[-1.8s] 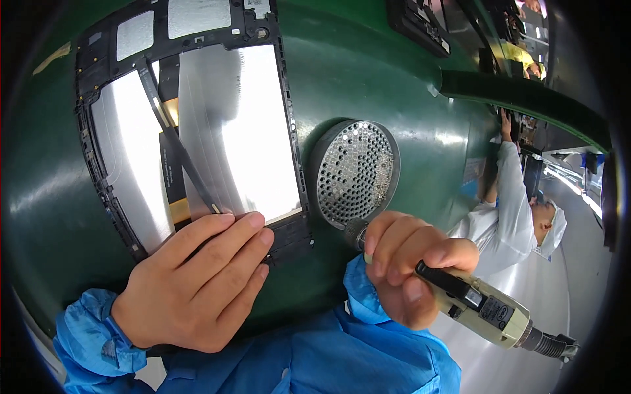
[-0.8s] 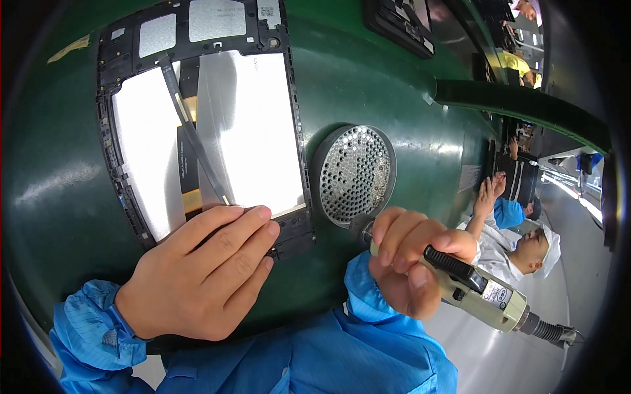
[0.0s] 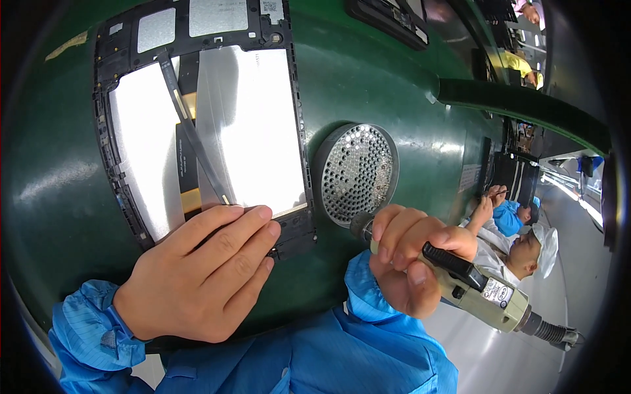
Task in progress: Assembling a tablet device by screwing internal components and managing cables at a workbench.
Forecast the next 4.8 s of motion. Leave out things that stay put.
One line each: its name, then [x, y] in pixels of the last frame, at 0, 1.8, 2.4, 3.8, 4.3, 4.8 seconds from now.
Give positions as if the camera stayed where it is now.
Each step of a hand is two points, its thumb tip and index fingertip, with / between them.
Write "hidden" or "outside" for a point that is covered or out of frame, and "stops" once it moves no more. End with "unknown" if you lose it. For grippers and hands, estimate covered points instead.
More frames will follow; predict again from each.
pale green electric screwdriver: [469, 286] [468, 341] [485, 238] [476, 223] stops
open tablet chassis: [202, 126] [197, 149] [247, 177] [236, 154] [249, 167] [237, 149]
left hand: [252, 270]/[260, 264] [256, 273]/[262, 252] [257, 256]/[265, 246] [235, 257]/[244, 246] [243, 261]/[256, 251] [234, 264]/[251, 247]
right hand: [416, 273]/[450, 236] [392, 323]/[428, 287] [462, 218]/[479, 194] [450, 202]/[466, 182] stops

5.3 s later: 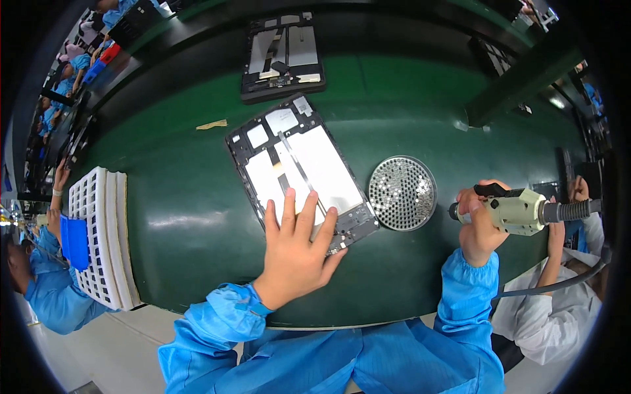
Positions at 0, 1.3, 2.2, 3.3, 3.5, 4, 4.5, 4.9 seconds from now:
pale green electric screwdriver: [509, 212] [499, 194] [505, 187] [508, 197] [508, 199] [514, 199] [488, 207] [453, 192]
open tablet chassis: [299, 175] [169, 99] [169, 99] [169, 99] [169, 99] [169, 99] [169, 99] hidden
open tablet chassis: [283, 54] [267, 40] [290, 206] [303, 212] [300, 208] [299, 195] [299, 169] [297, 174]
left hand: [336, 252]/[333, 215] [253, 94]/[259, 62] [268, 266]/[277, 238] [305, 256]/[304, 239] [321, 265]/[325, 254] [323, 273]/[329, 262] [327, 256]/[343, 241] [327, 258]/[341, 242]
right hand: [474, 203]/[486, 182] [462, 184]/[482, 171] [472, 179]/[478, 160] [473, 188]/[482, 168] [474, 189]/[481, 167] [481, 187]/[488, 165] [452, 204]/[471, 165] [425, 198]/[437, 162]

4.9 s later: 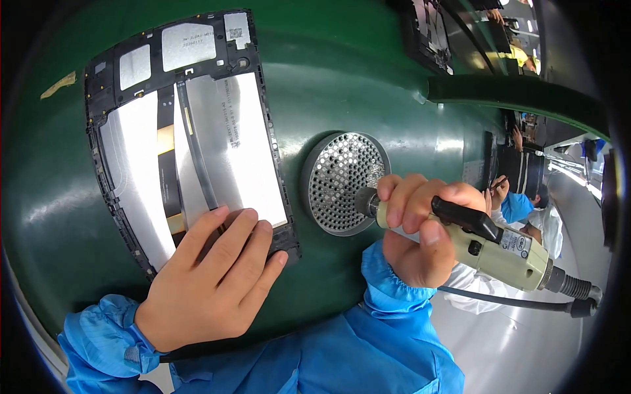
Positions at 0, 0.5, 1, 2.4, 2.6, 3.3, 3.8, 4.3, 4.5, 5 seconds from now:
pale green electric screwdriver: [477, 244] [471, 244] [473, 253] [433, 333] [465, 286] [461, 263] [387, 392] outside outside [483, 294]
open tablet chassis: [187, 143] [186, 146] [182, 153] [187, 157] [185, 161] [182, 156] [183, 157] [180, 161] [180, 162] [183, 170]
left hand: [252, 276]/[269, 253] [250, 274]/[274, 258] [250, 271]/[273, 258] [262, 267]/[275, 248] [256, 269]/[275, 251] [255, 271]/[270, 253] [252, 276]/[251, 269] [248, 274]/[248, 268] [251, 273]/[252, 266] [253, 267]/[257, 248]
right hand: [431, 233]/[456, 184] [425, 237]/[447, 186] [436, 244]/[465, 194] [385, 329]/[417, 298] [439, 275]/[473, 228] [412, 246]/[448, 198] [331, 378]/[374, 357] [308, 370]/[345, 355] [301, 358]/[331, 353] [454, 277]/[489, 241]

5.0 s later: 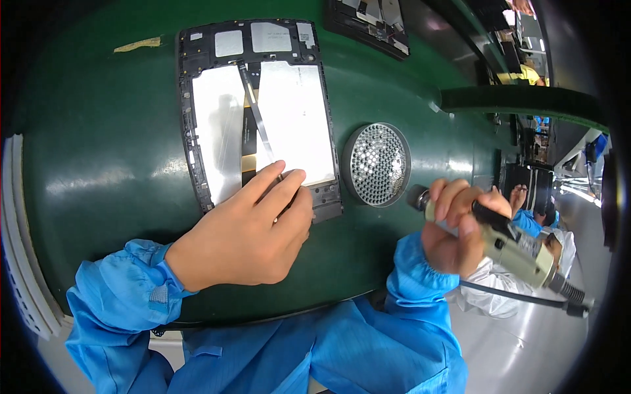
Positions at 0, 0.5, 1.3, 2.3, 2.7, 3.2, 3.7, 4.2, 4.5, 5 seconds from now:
pale green electric screwdriver: [495, 241] [492, 214] [490, 210] [483, 203] [481, 195] [475, 186] [486, 189] [487, 194] [488, 197] [496, 221]
open tablet chassis: [258, 120] [304, 122] [339, 133] outside outside stops
open tablet chassis: [369, 20] [369, 20] [369, 20] [369, 20] outside outside [293, 185] [267, 172] [262, 156] [251, 135]
left hand: [290, 232]/[296, 213] [280, 233]/[287, 220] [280, 230]/[291, 219] [134, 53]/[161, 14] [275, 27]/outside outside [179, 247]/[194, 208] [274, 222]/[291, 202] [283, 245]/[294, 232] [280, 246]/[282, 228]
right hand: [468, 227]/[492, 194] [468, 197]/[484, 175] [461, 190]/[476, 170] [453, 186]/[471, 170] [452, 176]/[469, 165] [449, 170]/[464, 159] [457, 174]/[471, 159] [457, 176]/[470, 160] [459, 179]/[471, 161] [466, 202]/[482, 177]

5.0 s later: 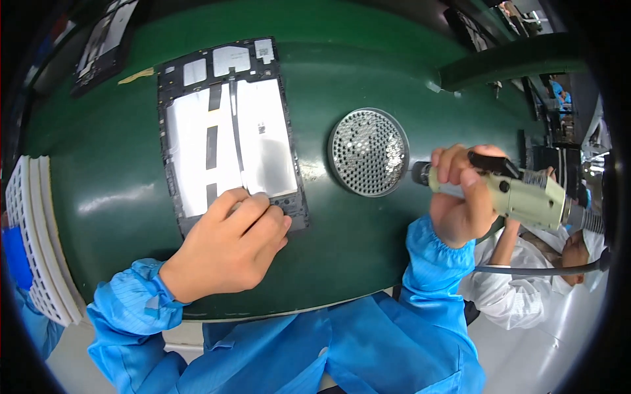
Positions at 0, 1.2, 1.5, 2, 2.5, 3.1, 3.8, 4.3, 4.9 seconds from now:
pale green electric screwdriver: [507, 193] [444, 170] [457, 177] [407, 238] [391, 246] [450, 200] [447, 174] [400, 257] [329, 290]
left hand: [276, 240]/[274, 222] [289, 230]/[303, 212] [288, 231]/[301, 211] [287, 232]/[298, 210] [291, 230]/[300, 211] [289, 231]/[302, 210] [290, 230]/[302, 208] [280, 235]/[285, 220] [277, 238]/[279, 224]
right hand: [466, 175]/[483, 144] [402, 180]/[410, 131] [423, 186]/[448, 130] [363, 253]/[391, 208] [341, 255]/[366, 214] [406, 205]/[431, 154] [392, 171]/[419, 131] [359, 273]/[388, 225] [284, 279]/[306, 242]

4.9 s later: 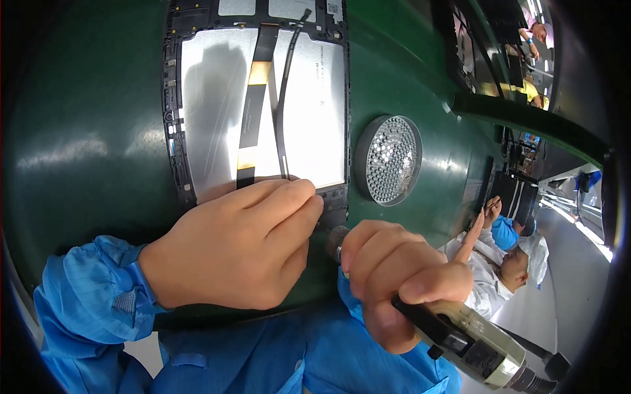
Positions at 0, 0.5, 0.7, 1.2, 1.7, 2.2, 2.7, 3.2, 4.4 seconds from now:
pale green electric screwdriver: [449, 330] [486, 286] [484, 278] [481, 276] [480, 270] [491, 267] [495, 203] [472, 189] [489, 203]
open tablet chassis: [258, 106] [268, 108] [258, 110] [254, 104] [255, 103] [255, 99] outside outside outside
open tablet chassis: [459, 47] [459, 47] [459, 47] [459, 47] [459, 47] [459, 47] [459, 47] [452, 21] [295, 173]
left hand: [290, 242]/[297, 228] [305, 228]/[306, 215] [296, 222]/[298, 218] [273, 237]/[290, 227] [278, 234]/[292, 224] [263, 245]/[283, 228] outside [411, 48]/[426, 19] [231, 268]/[256, 238]
right hand: [366, 317]/[420, 288] [445, 274]/[479, 244] [452, 267]/[480, 241] [445, 264]/[468, 239] [442, 257]/[467, 230] [459, 251]/[480, 224] [482, 196]/[496, 164] [449, 177]/[471, 162] [471, 196]/[481, 166]

